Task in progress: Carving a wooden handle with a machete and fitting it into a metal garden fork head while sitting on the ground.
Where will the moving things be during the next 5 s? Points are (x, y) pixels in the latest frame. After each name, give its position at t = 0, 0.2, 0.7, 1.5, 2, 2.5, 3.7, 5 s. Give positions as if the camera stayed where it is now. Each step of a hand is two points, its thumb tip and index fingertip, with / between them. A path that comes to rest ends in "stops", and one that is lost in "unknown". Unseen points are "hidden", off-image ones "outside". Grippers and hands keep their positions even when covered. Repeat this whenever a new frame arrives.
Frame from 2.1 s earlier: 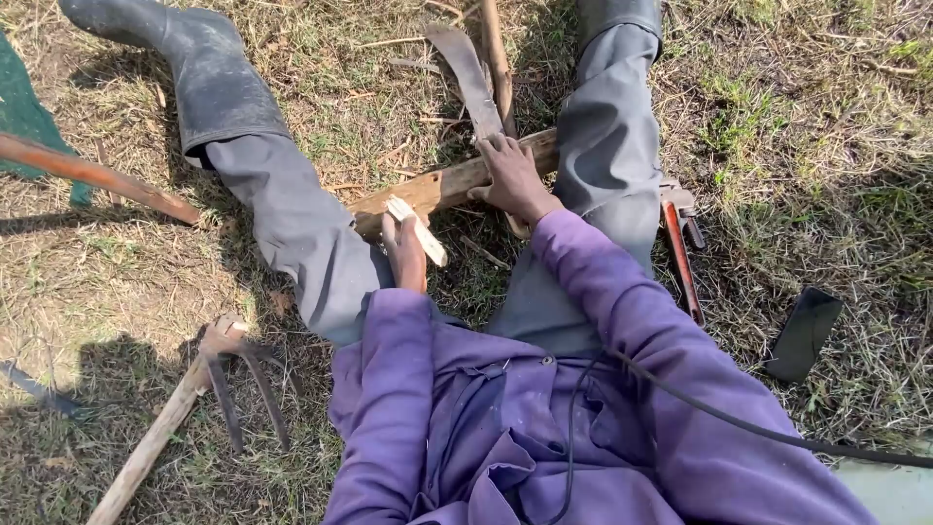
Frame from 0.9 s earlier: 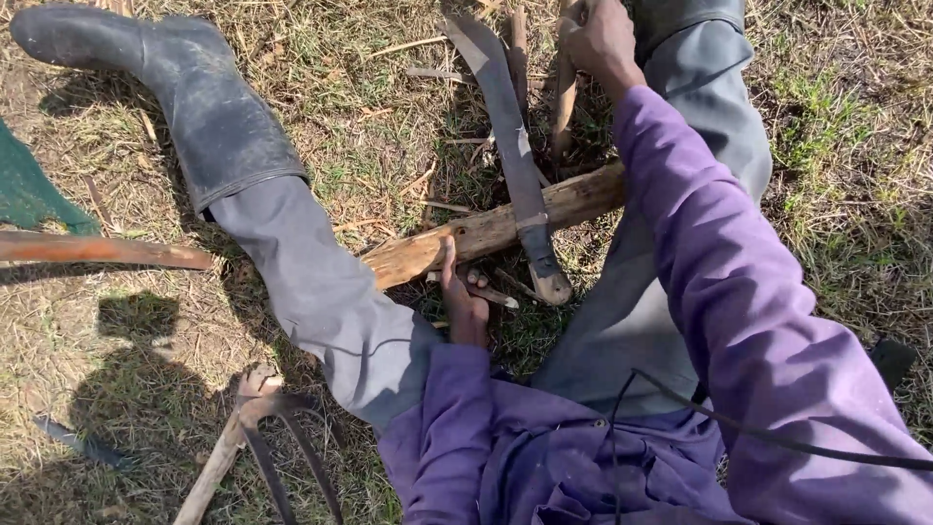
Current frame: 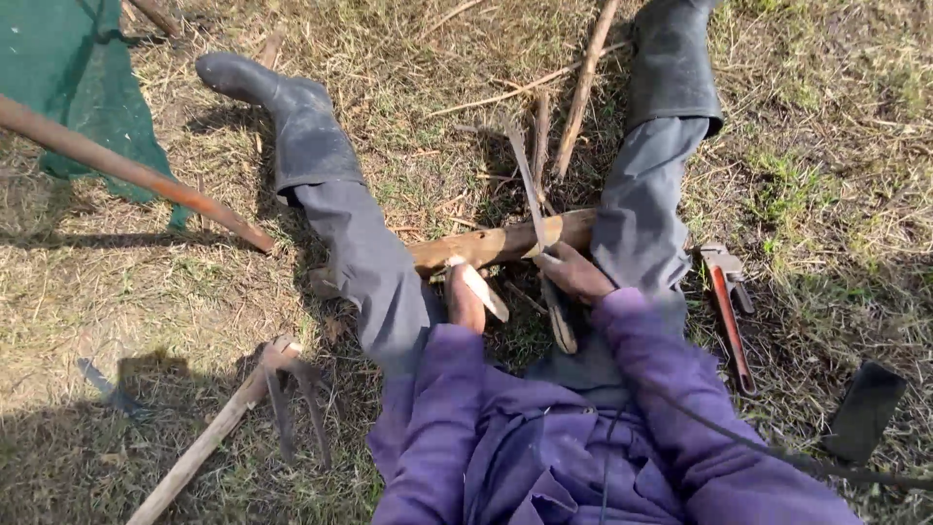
machete: (538, 226) (548, 231) (514, 202) (452, 205) (456, 217) (457, 207) (470, 201) (415, 214)
small wood piece for carving: (480, 289) (461, 247) (468, 236) (460, 241) (467, 235) (464, 221) (457, 210) (448, 244)
left hand: (465, 261)/(467, 259) (467, 219)/(452, 212) (474, 242)/(468, 233) (468, 241)/(466, 227) (470, 240)/(465, 224) (462, 221)/(461, 207) (466, 198)/(462, 183) (430, 255)/(424, 249)
right hand: (524, 250)/(536, 250) (554, 267)/(542, 272) (531, 299)/(521, 277) (504, 301)/(497, 293) (504, 287)/(493, 302) (500, 287)/(486, 294) (505, 274)/(489, 286) (480, 292)/(493, 309)

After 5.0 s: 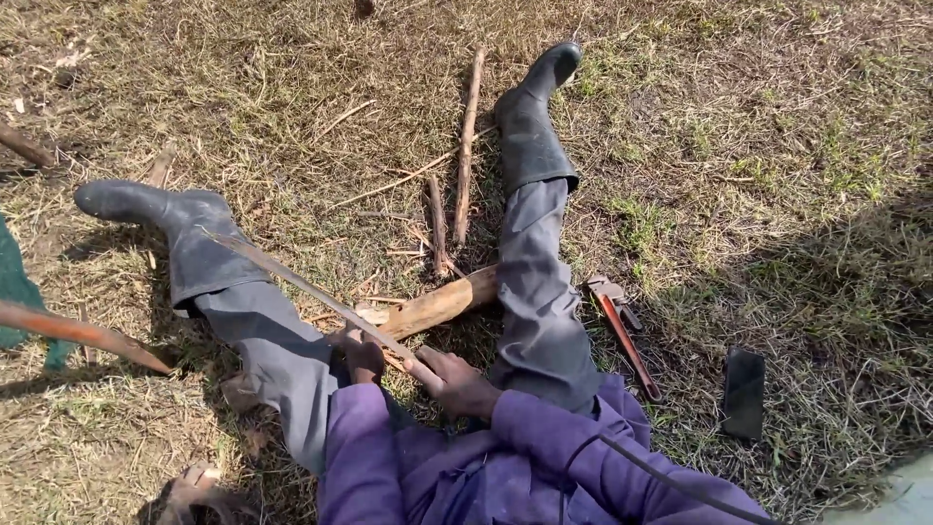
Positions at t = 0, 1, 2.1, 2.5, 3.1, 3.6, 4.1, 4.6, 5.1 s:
machete: (328, 303) (374, 289) (368, 283) (329, 245) (363, 270) (369, 287) (366, 302) (365, 301) (316, 246)
small wood piece for carving: (370, 328) (383, 323) (387, 316) (360, 283) (380, 311) (376, 323) (375, 317) (372, 304) (355, 282)
left hand: (354, 343)/(347, 339) (390, 324)/(377, 310) (351, 336)/(329, 333) (350, 335)/(346, 332) (361, 343)/(351, 330) (378, 331)/(366, 324) (356, 332)/(346, 315) (349, 330)/(340, 318) (342, 325)/(344, 312)
right hand: (402, 363)/(419, 378) (427, 342)/(422, 374) (416, 341)/(428, 371) (414, 341)/(420, 366) (424, 345)/(422, 371) (426, 353)/(423, 380) (415, 351)/(426, 380) stops

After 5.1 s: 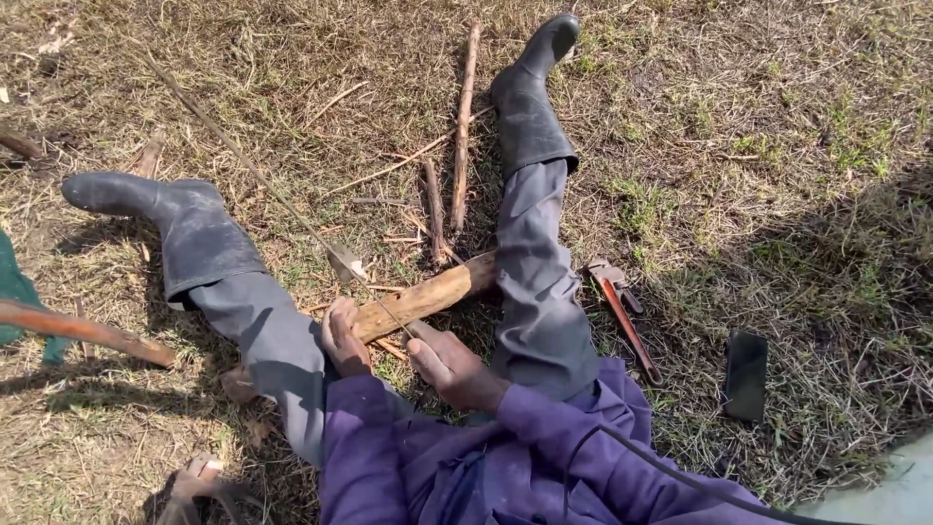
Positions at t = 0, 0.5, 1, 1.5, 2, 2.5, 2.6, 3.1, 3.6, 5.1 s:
machete: (306, 230) (346, 231) (334, 242) (353, 249) (340, 265) (335, 273) (353, 303) (377, 319) (389, 262) (392, 249)
small wood piece for carving: (347, 267) (365, 259) (355, 261) (363, 249) (369, 279) (365, 282) (366, 300) (369, 286) (365, 306) (415, 255)
left hand: (337, 309)/(339, 297) (360, 318)/(353, 305) (335, 308)/(338, 297) (343, 315)/(342, 304) (362, 329)/(354, 314) (335, 319)/(328, 321) (332, 307)/(324, 315) (375, 325)/(364, 305) (368, 311)/(362, 312) (364, 310)/(385, 307)
right hand: (406, 341)/(415, 362) (420, 325)/(421, 356) (416, 331)/(415, 359) (424, 322)/(416, 349) (416, 326)/(420, 357) (409, 334)/(417, 365) (405, 342)/(420, 373) (406, 340)/(422, 362) (412, 300)/(441, 309) (414, 284)/(417, 274)

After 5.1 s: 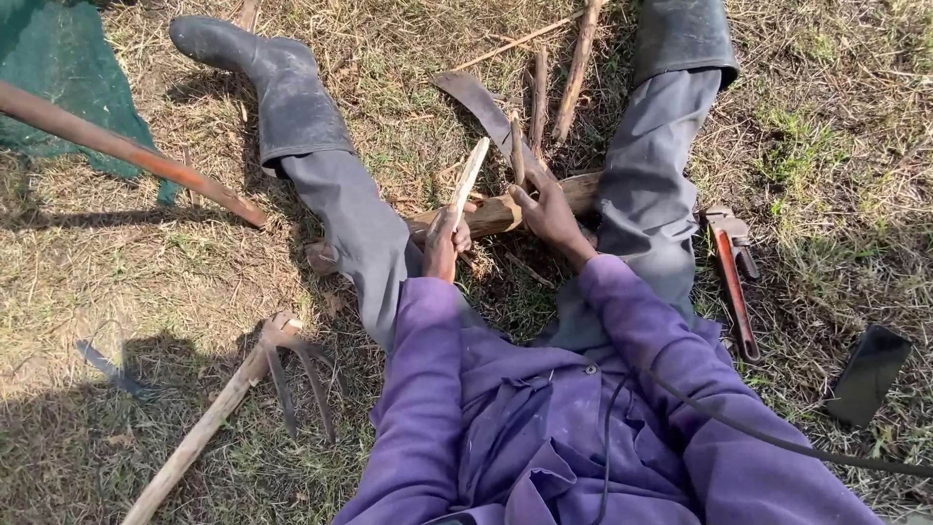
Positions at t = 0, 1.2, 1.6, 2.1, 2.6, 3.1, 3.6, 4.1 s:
machete: (500, 134) (500, 134) (500, 134) (518, 153) (460, 157) (448, 190) (463, 193) (476, 194)
small wood piece for carving: (518, 156) (493, 195) (472, 200) (466, 209) (464, 228) (451, 217) (473, 232) (461, 229)
pale split wood sliver: (468, 181) (494, 102) stops
left hand: (452, 206)/(473, 207) (486, 218)/(485, 218) (461, 210)/(469, 221) (459, 213)/(476, 218) (463, 242)/(442, 230) (451, 223)/(448, 211) (475, 240)/(476, 220) (467, 231)/(471, 218)
right hand: (510, 188)/(514, 178) (499, 189)/(508, 210) (521, 180)/(519, 194) (535, 233)/(558, 199) (500, 254)/(505, 246) (505, 267)/(512, 257) (501, 263)/(511, 242) (498, 264)/(511, 246)

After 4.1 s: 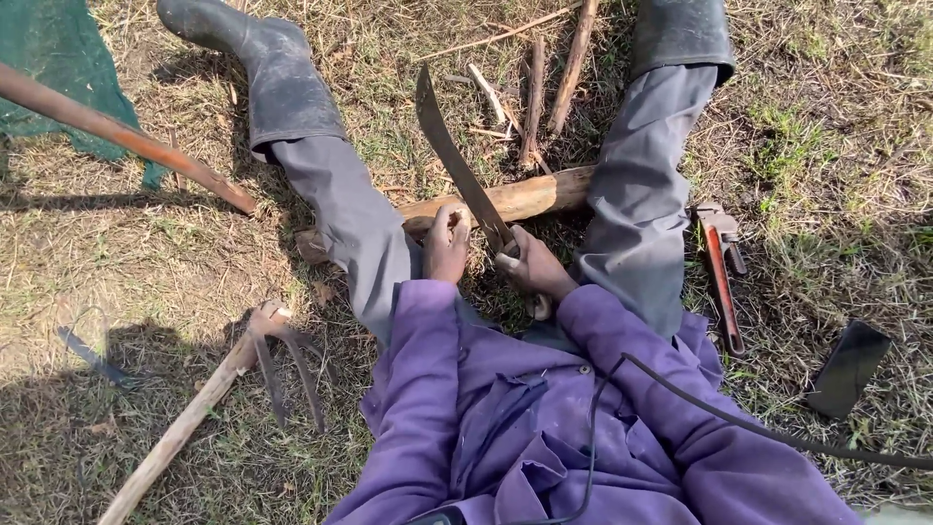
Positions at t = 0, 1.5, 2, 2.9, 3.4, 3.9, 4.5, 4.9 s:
machete: (469, 187) (490, 163) (460, 178) (452, 177) (452, 180) (450, 177) (466, 188) (452, 152)
small wood piece for carving: (453, 222) (464, 202) (461, 221) (466, 215) stops
left hand: (460, 224)/(464, 211) (469, 217)/(458, 211) (466, 226)/(462, 229) (460, 227)/(453, 220) (471, 223)/(464, 219) (473, 216)/(469, 208) (463, 221)/(454, 208) (447, 224)/(446, 220)
right hand: (489, 258)/(503, 240) (506, 246)/(514, 230) (499, 253)/(506, 244) (500, 261)/(509, 249) (504, 261)/(518, 248) (502, 253)/(516, 240) (491, 256)/(499, 248) (484, 241)/(490, 218)

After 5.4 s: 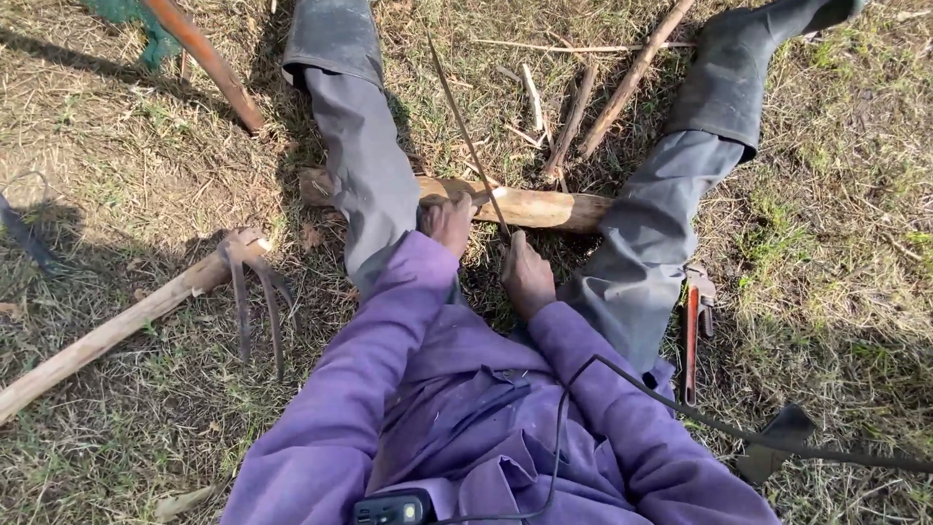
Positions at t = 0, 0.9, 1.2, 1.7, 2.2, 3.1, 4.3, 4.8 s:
machete: (477, 163) (579, 124) (481, 167) (507, 180) (553, 124) (513, 147) (537, 149) (491, 171)
left hand: (474, 212)/(466, 201) (460, 208)/(451, 197) (476, 205)/(463, 197) (477, 207)/(466, 199) (477, 220)/(465, 221) stops
right hand: (508, 257)/(516, 240) (546, 199)/(551, 183) (509, 259)/(517, 255) (514, 253)/(514, 256) (535, 214)/(544, 209) (519, 226)/(527, 224) (535, 223)/(539, 216) (511, 256)/(520, 249)

